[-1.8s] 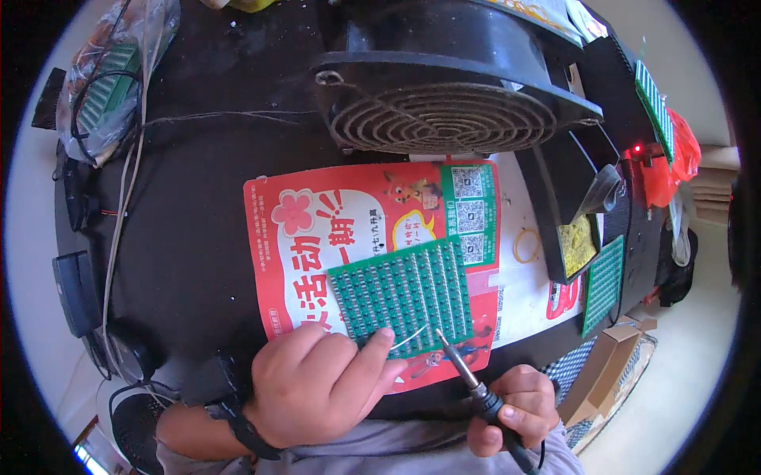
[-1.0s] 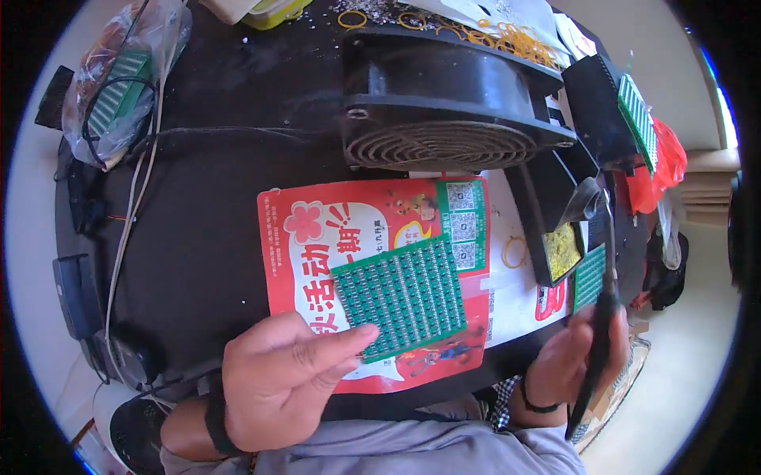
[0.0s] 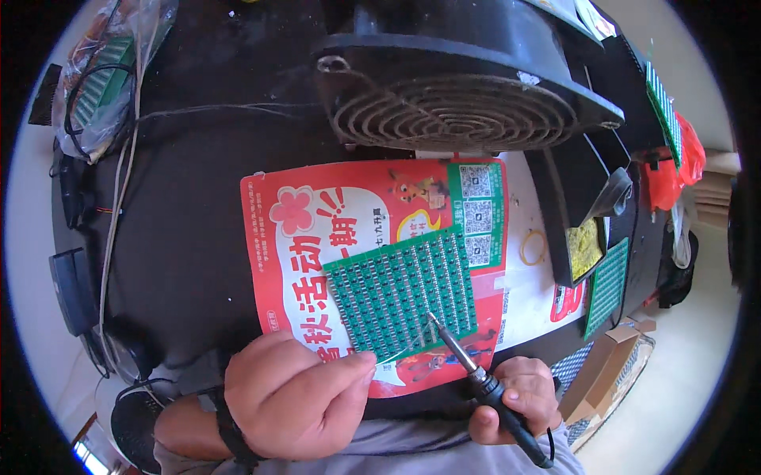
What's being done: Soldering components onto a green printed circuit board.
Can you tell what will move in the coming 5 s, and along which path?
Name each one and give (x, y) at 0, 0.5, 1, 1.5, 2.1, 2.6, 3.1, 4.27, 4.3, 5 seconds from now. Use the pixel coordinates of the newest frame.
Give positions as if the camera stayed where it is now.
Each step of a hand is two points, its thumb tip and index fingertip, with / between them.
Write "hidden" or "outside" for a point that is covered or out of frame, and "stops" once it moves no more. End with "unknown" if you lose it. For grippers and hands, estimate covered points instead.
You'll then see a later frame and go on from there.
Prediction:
black-handled soldering iron: (489, 389) (482, 395) (480, 400) (474, 399) (476, 401) (473, 400) (476, 401) (475, 403) (475, 406) (479, 408)
piece of silver solder wire: (402, 351) (407, 344) (412, 345) (414, 344) (417, 343) (409, 345) (413, 352) stops
left hand: (354, 364)/(361, 362) (354, 366)/(366, 361) (365, 365)/(376, 361) (367, 368)/(382, 357) (371, 368)/(389, 351) (374, 363)/(385, 353) (369, 373)/(374, 369) (378, 374)/(390, 363) (378, 374)/(391, 362) (377, 375)/(397, 358)
right hand: (467, 409)/(509, 389) (463, 412)/(498, 400) (462, 413)/(487, 407) (459, 414)/(481, 410) (460, 415)/(482, 412) (459, 417)/(481, 415) (463, 417)/(485, 414) (465, 420)/(488, 420) stops

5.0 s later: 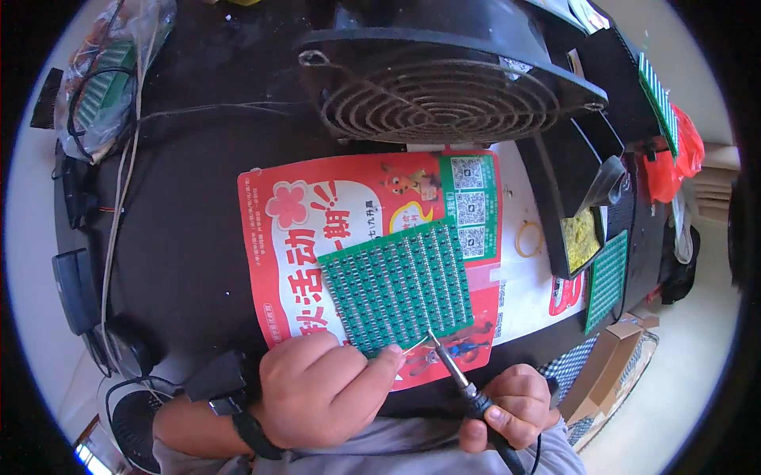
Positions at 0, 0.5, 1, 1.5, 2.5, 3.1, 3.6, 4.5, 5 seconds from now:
black-handled soldering iron: (478, 404) (479, 405) (484, 406) (497, 392) (510, 393) (515, 392) (515, 385) (624, 261) (532, 347)
piece of silver solder wire: (416, 346) (416, 346) (417, 349) (412, 345) (419, 347) (409, 351) (360, 322) (353, 308) (364, 282)
left hand: (375, 370)/(394, 352) (375, 372)/(391, 355) (375, 370)/(386, 359) (380, 364)/(382, 358) (371, 371)/(387, 355) (361, 365)/(368, 357) (318, 330)/(315, 316) (297, 324)/(297, 310) (305, 309)/(302, 302)
right hand: (470, 417)/(490, 414) (474, 422)/(496, 416) (484, 420)/(504, 413) (504, 409)/(521, 389) (519, 407)/(531, 388) (527, 406)/(538, 388) (529, 404)/(541, 381) (607, 268)/(645, 250) (516, 377)/(566, 343)

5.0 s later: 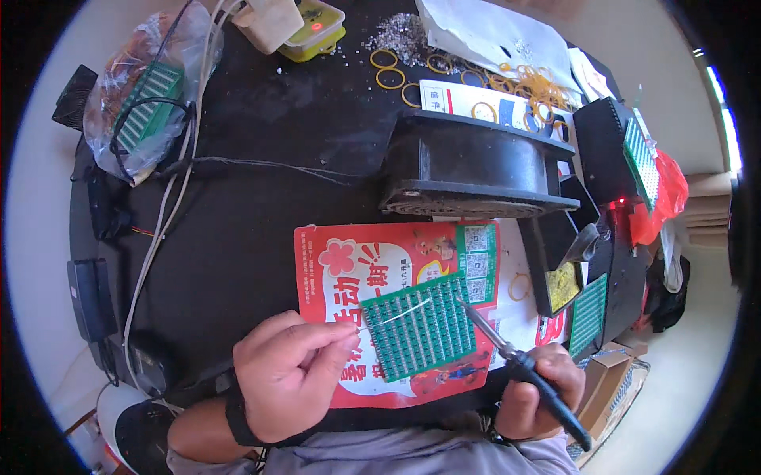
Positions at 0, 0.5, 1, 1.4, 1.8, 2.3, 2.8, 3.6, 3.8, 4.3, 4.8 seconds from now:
black-handled soldering iron: (521, 366) (478, 366) (470, 366) (469, 366) (465, 368) (467, 374) (466, 373) (466, 376) (466, 376) (467, 385) (465, 376)
left hand: (346, 337)/(347, 331) (353, 346)/(352, 340) (362, 348)/(361, 342) (362, 348)/(361, 342) (363, 351)/(363, 345) (365, 350)/(367, 340) (368, 351)/(373, 340) (361, 347)/(369, 342) (363, 350)/(370, 344) (359, 359)/(372, 341) (358, 351)/(361, 337)
right hand: (508, 389)/(547, 362) (480, 395)/(502, 369) (468, 391)/(487, 370) (464, 391)/(485, 370) (457, 397)/(479, 376) (468, 401)/(487, 382) (465, 401)/(486, 380) (461, 403)/(482, 381) (458, 402)/(481, 380) (468, 412)/(488, 392) (459, 403)/(481, 384)

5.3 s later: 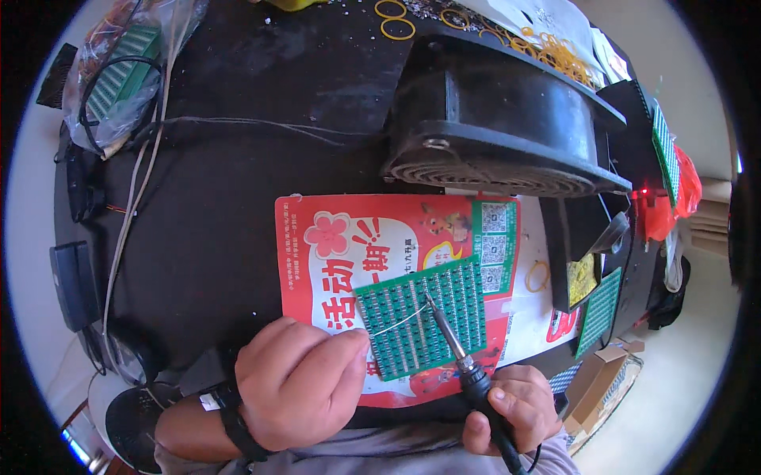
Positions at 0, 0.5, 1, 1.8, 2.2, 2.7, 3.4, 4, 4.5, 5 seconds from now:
black-handled soldering iron: (474, 382) (477, 391) (476, 390) (476, 395) (475, 390) (476, 397) stops
piece of silver solder wire: (400, 323) (403, 340) (399, 338) (405, 342) (403, 333) (407, 339) (414, 340) (411, 341) (406, 340) (408, 347)
left hand: (356, 346)/(361, 343) (341, 359)/(343, 354) (348, 356)/(351, 356) (354, 360)/(357, 360) (360, 358)/(363, 352) (365, 360)/(371, 356) (370, 363)/(382, 354) (364, 360)/(366, 354) (361, 366)/(368, 365) (365, 372)/(374, 366)
right hand: (468, 411)/(495, 388) (477, 419)/(496, 400) (470, 414)/(494, 398) (471, 414)/(493, 403) (469, 415)/(494, 399) (461, 418)/(490, 403) (471, 420)/(496, 407) (467, 417)/(491, 407) (465, 414)/(489, 403) (466, 421)/(491, 410)

